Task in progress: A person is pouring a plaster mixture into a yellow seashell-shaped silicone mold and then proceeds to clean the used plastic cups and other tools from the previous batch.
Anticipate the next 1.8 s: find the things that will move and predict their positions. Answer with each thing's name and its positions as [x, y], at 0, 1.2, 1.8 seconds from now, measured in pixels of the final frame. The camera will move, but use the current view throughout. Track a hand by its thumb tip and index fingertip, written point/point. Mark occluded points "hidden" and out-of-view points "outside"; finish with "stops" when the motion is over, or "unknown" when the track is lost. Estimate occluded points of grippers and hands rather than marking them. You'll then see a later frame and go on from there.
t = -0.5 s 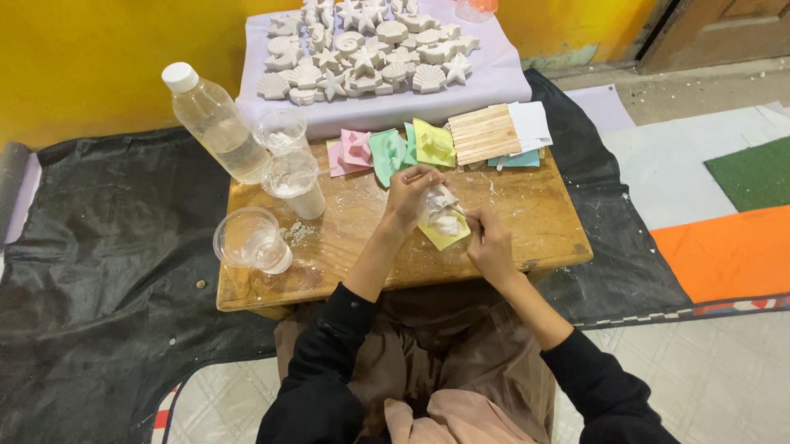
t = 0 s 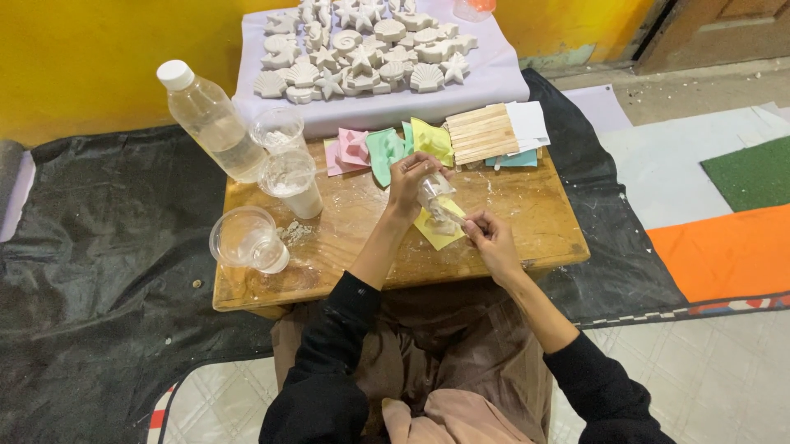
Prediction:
clear plastic cup with plaster mixture: [436, 197] [384, 209] [386, 219]
wooden stirring stick: [454, 216] [466, 217] [407, 208]
left hand: [439, 163]/[441, 164] [370, 233]/[372, 197] [398, 251]/[370, 209]
right hand: [464, 223]/[461, 221] [487, 224]/[487, 233] [415, 206]/[411, 207]

